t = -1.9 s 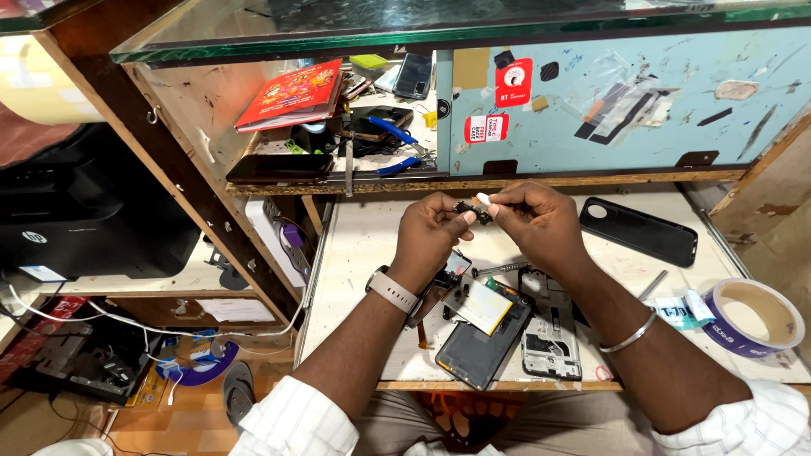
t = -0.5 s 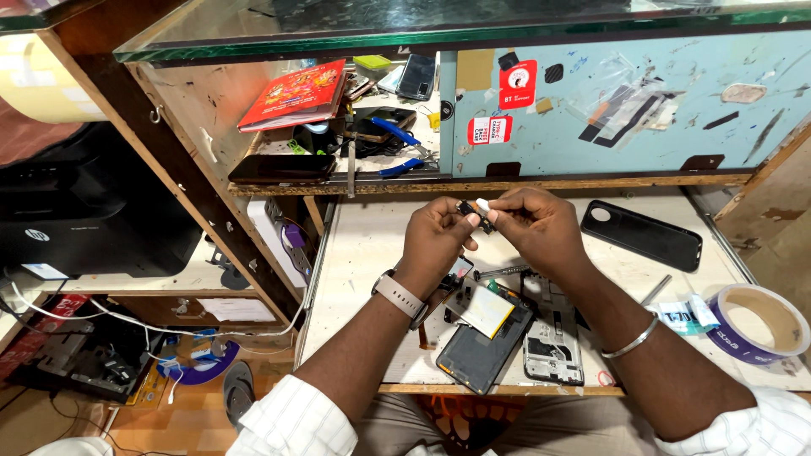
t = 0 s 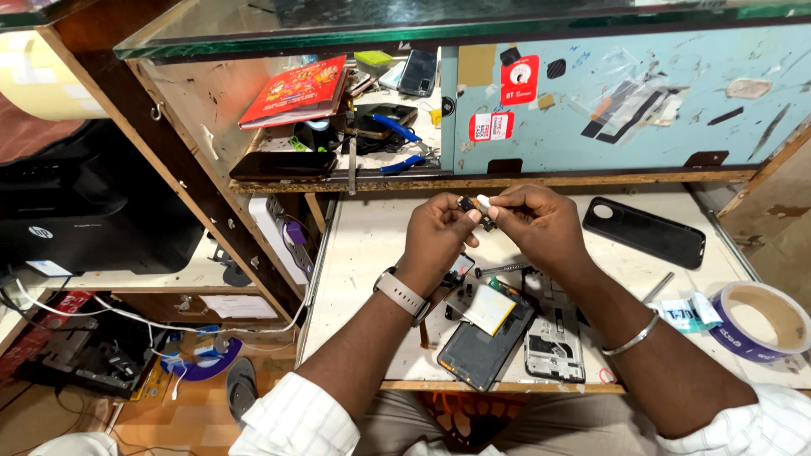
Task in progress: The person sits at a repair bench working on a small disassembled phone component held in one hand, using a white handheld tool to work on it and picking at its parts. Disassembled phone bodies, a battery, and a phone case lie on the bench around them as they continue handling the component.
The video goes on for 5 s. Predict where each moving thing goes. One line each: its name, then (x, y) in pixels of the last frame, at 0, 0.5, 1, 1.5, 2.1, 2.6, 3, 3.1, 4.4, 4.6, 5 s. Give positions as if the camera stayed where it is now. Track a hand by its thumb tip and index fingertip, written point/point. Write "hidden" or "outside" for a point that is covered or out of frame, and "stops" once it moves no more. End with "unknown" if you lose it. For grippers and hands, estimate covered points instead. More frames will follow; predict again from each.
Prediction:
small black phone circuit board: (476, 212) (478, 212) (480, 215) (476, 219) (474, 214) (468, 207) (464, 217) (445, 209) (477, 208) (478, 206) (467, 202)
white-handled precision knife: (658, 288) (658, 288) (658, 288) (658, 288) (658, 288) (658, 288) (658, 288) (658, 288) (602, 248) (587, 167) (557, 199)
small white plug-like piece: (484, 200) (484, 200) (485, 203) (482, 205) (485, 203) (498, 194) (483, 202) (510, 194) hidden hidden hidden
left hand: (478, 212)/(473, 213) (479, 215)/(474, 216) (479, 216)/(474, 217) (478, 217)/(472, 216) (476, 218)/(471, 217) (468, 213)/(464, 201) (468, 216)/(465, 204) (462, 212)/(458, 199) (477, 217)/(480, 201) (475, 215)/(474, 202) (467, 211)/(467, 197)
right hand: (494, 212)/(494, 205) (495, 212)/(495, 204) (495, 214)/(495, 205) (495, 215)/(494, 208) (497, 214)/(498, 208) (508, 200)/(510, 196) (496, 210)/(503, 201) (507, 211)/(515, 202) (619, 260)/(613, 244) (584, 188)/(587, 173) (529, 198)/(529, 185)

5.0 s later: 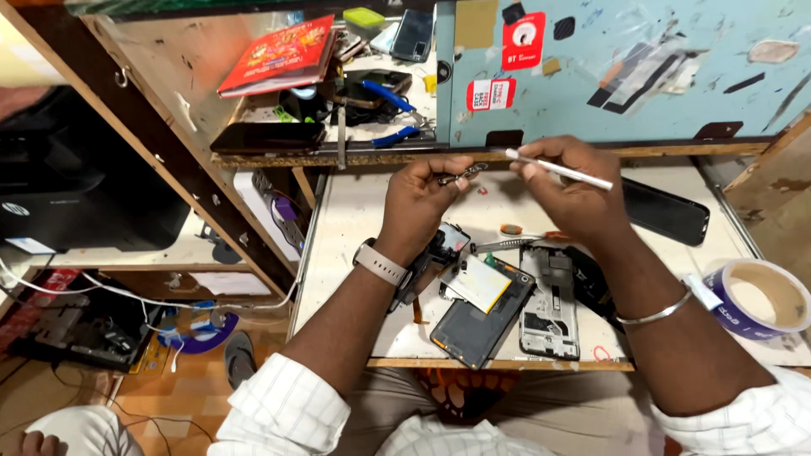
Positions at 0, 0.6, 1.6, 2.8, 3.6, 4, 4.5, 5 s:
white-handled precision knife: (558, 170) (528, 196) (529, 194) (535, 194) (532, 195) (535, 188) (527, 194) (532, 183)
left hand: (463, 184)/(462, 168) (461, 183)/(460, 169) (459, 188)/(461, 177) (461, 191)/(463, 177) (461, 193)/(461, 185) (460, 194)/(461, 183) (457, 191)/(459, 180) (455, 189)/(454, 177)
right hand: (527, 169)/(528, 155) (496, 194)/(500, 183) (495, 195)/(494, 182) (498, 194)/(501, 182) (494, 198)/(497, 188) (493, 193)/(494, 186) (489, 195)/(489, 184) (495, 189)/(490, 179)

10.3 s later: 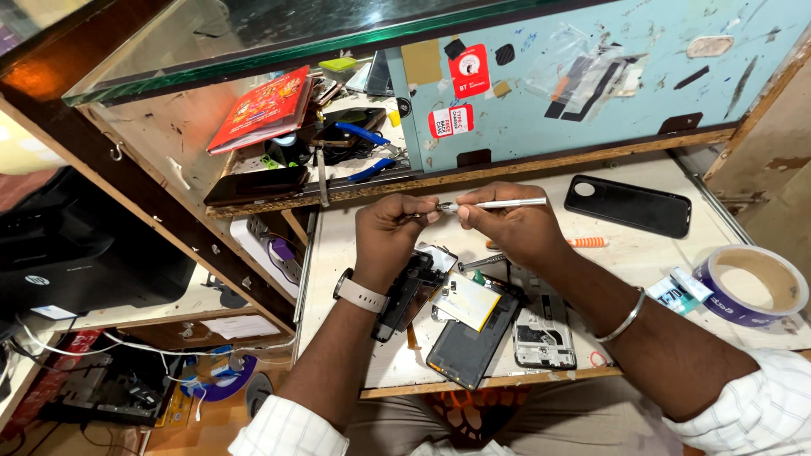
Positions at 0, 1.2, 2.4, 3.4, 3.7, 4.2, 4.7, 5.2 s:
white-handled precision knife: (501, 204) (511, 203) (501, 216) (500, 210) (506, 198) (506, 207) (497, 215) (491, 218)

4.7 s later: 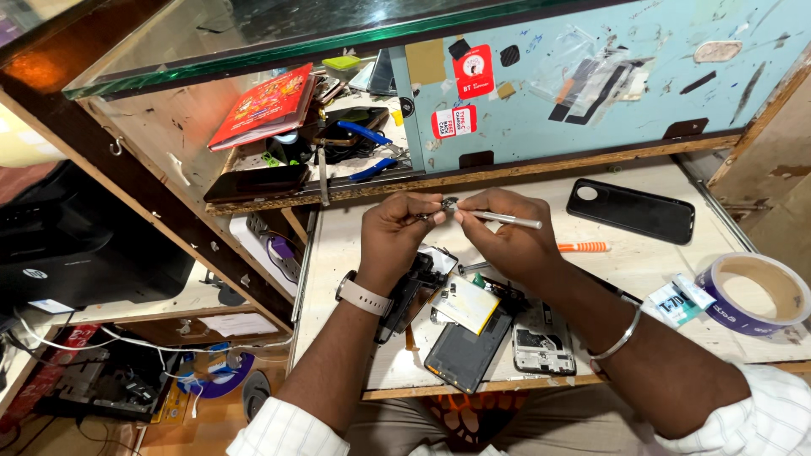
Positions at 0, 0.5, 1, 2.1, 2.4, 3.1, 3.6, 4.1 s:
small black phone circuit board: (446, 205) (446, 202) (447, 201) (438, 185) (441, 184) (442, 186) (441, 196) (445, 203)
white-handled precision knife: (499, 218) (493, 221) (494, 219) (490, 222) (489, 221) (491, 221) (494, 222) (509, 205)
left hand: (441, 218)/(438, 210) (444, 214)/(440, 207) (445, 212)/(443, 204) (437, 200)/(431, 187) (439, 202)/(433, 191) (440, 201)/(434, 191) (442, 208)/(439, 200) (444, 208)/(448, 193)
right hand: (462, 217)/(463, 208) (460, 215)/(463, 206) (462, 214)/(464, 205) (466, 215)/(461, 196) (463, 215)/(460, 195) (464, 214)/(462, 195) (463, 219)/(458, 201) (479, 215)/(474, 201)

